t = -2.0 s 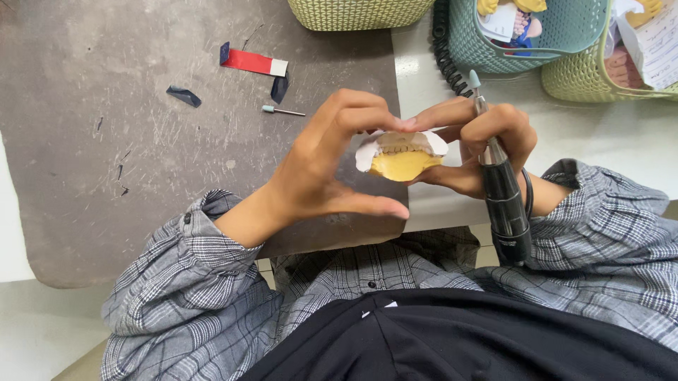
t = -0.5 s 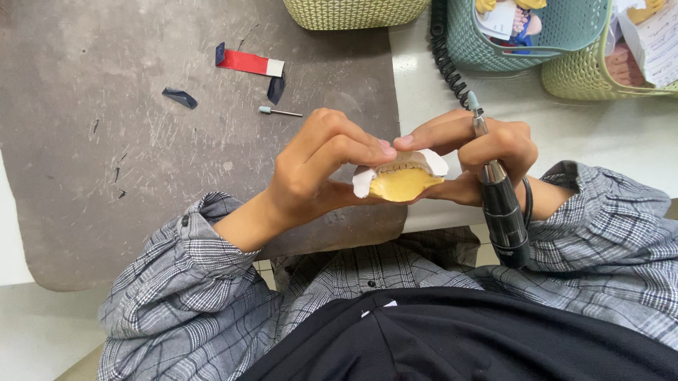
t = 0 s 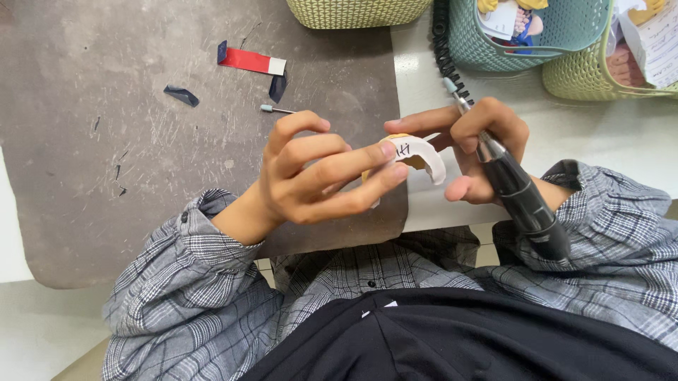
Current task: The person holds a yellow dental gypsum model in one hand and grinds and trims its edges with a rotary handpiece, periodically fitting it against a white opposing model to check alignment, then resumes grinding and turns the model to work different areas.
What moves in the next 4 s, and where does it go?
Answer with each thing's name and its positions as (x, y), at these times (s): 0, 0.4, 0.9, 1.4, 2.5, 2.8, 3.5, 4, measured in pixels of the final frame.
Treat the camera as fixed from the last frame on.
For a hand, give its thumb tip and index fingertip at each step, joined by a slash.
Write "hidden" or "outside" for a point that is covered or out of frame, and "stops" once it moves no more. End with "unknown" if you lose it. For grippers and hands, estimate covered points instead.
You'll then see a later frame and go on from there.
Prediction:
yellow dental gypsum model: (400, 148) (386, 154) (395, 147) (392, 145) (396, 141) (393, 139) (395, 123) (394, 126)
white dental arch model: (413, 150) (401, 172) (397, 168) (394, 165) (397, 159) (394, 158) (395, 150) (394, 151)
black rotary handpiece: (515, 188) (522, 190) (518, 190) (517, 188) (517, 184) (515, 184) (519, 168) (519, 168)
left hand: (377, 159)/(403, 173) (360, 146)/(401, 197) (371, 182)/(367, 144) (397, 180)/(376, 133) (394, 177)/(375, 129) (395, 176)/(375, 128) (386, 156)/(380, 129) (389, 159)/(381, 132)
right hand: (454, 192)/(462, 141) (426, 173)/(465, 147) (425, 177)/(466, 140) (425, 173)/(462, 133) (427, 173)/(466, 130) (425, 170)/(464, 127) (421, 136)/(457, 113) (422, 138)/(458, 111)

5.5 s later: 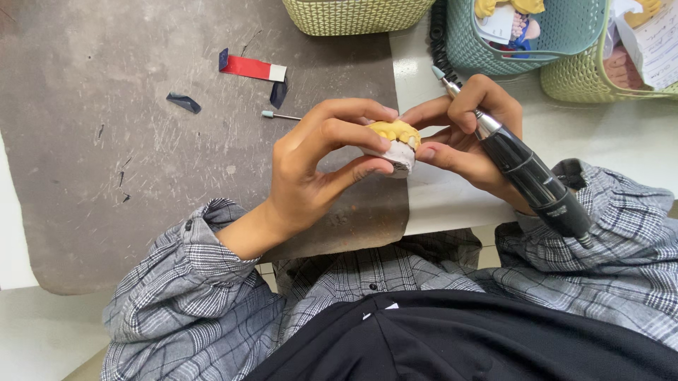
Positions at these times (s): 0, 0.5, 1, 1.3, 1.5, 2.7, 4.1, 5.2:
yellow dental gypsum model: (394, 132) (395, 125) (395, 123) (399, 118) (407, 114) (382, 157) (377, 159) (377, 163)
white dental arch model: (395, 157) (397, 154) (391, 161) (355, 112) (347, 100) (339, 119) stops
black rotary handpiece: (523, 170) (526, 156) (528, 148) (533, 129) (534, 115) (520, 154) (520, 162) (518, 139)
left hand: (390, 167)/(381, 140) (386, 160)/(377, 135) (378, 157)/(367, 135) (331, 113)/(323, 97) (334, 99)/(320, 90) (396, 161)/(393, 133) (382, 161)/(373, 132) (370, 155)/(376, 141)
right hand: (425, 144)/(459, 120) (425, 135)/(455, 113) (428, 120)/(447, 107) (430, 106)/(451, 108) (436, 102)/(456, 106) (416, 138)/(441, 125) (415, 163)/(446, 135) (412, 164)/(434, 146)

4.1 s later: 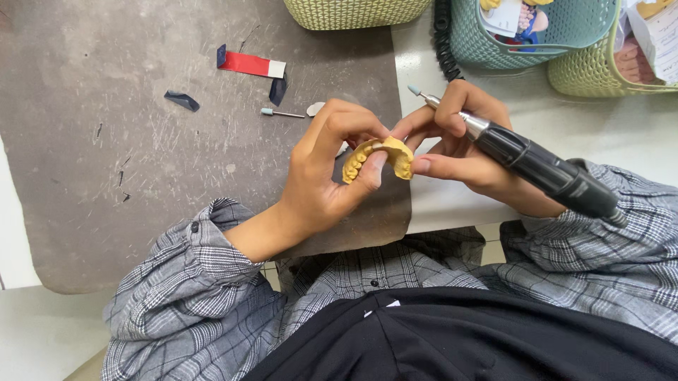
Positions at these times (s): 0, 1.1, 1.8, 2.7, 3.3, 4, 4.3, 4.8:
yellow dental gypsum model: (379, 156) (379, 160) (370, 176) (377, 187) (373, 185) stops
black rotary handpiece: (525, 159) (523, 135) (519, 187) (506, 208) (548, 184) (541, 199) (537, 199) (534, 185)
left hand: (384, 158)/(375, 128) (371, 152)/(378, 138) (356, 138)/(383, 168) (371, 144)/(390, 182) (372, 161)/(388, 163) (381, 157)/(393, 165) (374, 144)/(390, 173) (372, 136)/(380, 179)
right hand: (418, 159)/(450, 131) (415, 161)/(437, 143) (416, 183)/(453, 161) (422, 220)/(435, 190) (439, 186)/(440, 183) (422, 188)/(442, 175) (413, 191)/(427, 176) (410, 189)/(421, 178)

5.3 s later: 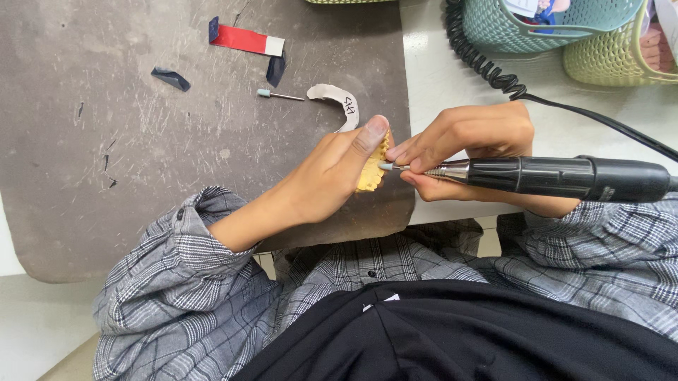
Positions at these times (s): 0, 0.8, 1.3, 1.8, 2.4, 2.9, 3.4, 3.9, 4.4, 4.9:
black rotary handpiece: (536, 176) (540, 175) (543, 169) (540, 176) (548, 168) (542, 172) stops

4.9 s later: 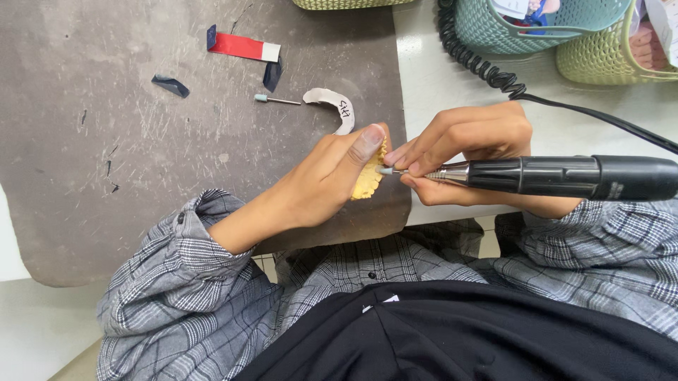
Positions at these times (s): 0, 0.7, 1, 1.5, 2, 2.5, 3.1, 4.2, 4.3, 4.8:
yellow dental gypsum model: (370, 171) (369, 171) (369, 164) (370, 150) (367, 139) (362, 155) (377, 149) (382, 167) (383, 168) (395, 164)
black rotary handpiece: (538, 176) (547, 171) (552, 175) (552, 164) (551, 164) (548, 168) (536, 167) (533, 167) (533, 168) (537, 162)
left hand: (373, 128)/(381, 164) (368, 125)/(382, 159) (354, 130)/(383, 149) (365, 154)/(365, 118) (374, 144)/(365, 114) (374, 145)/(368, 127) (378, 157)/(359, 135) (398, 189)/(377, 156) stops
right hand: (410, 181)/(419, 172) (416, 177)/(430, 168) (426, 173)/(444, 161) (437, 154)/(452, 132) (440, 152)/(456, 127) (444, 159)/(459, 133) (419, 165)/(445, 131) (422, 161)/(455, 131) (422, 161)/(455, 131) (430, 151)/(462, 119)

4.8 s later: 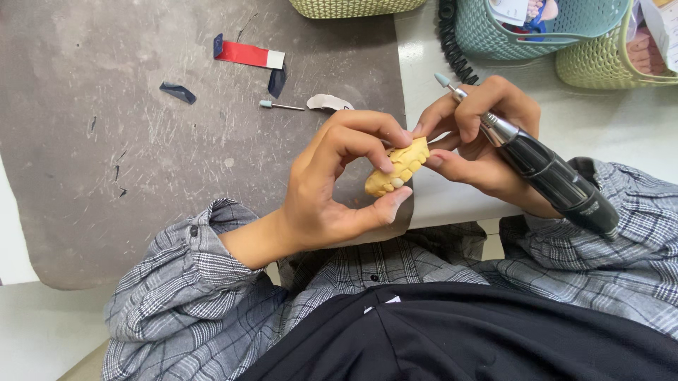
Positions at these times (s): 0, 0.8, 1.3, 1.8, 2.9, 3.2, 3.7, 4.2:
yellow dental gypsum model: (397, 168) (388, 151) (380, 151) (378, 140) stops
black rotary handpiece: (538, 165) (528, 156) (523, 173) (551, 174) stops
left hand: (403, 193)/(381, 162) (408, 184)/(382, 122) (402, 180)/(386, 138) (399, 164)/(385, 135) (397, 164)/(379, 139) stops
right hand: (431, 155)/(463, 124) (424, 135)/(452, 118) (416, 162)/(449, 144) (436, 151)/(430, 141) (420, 149)/(438, 141) stops

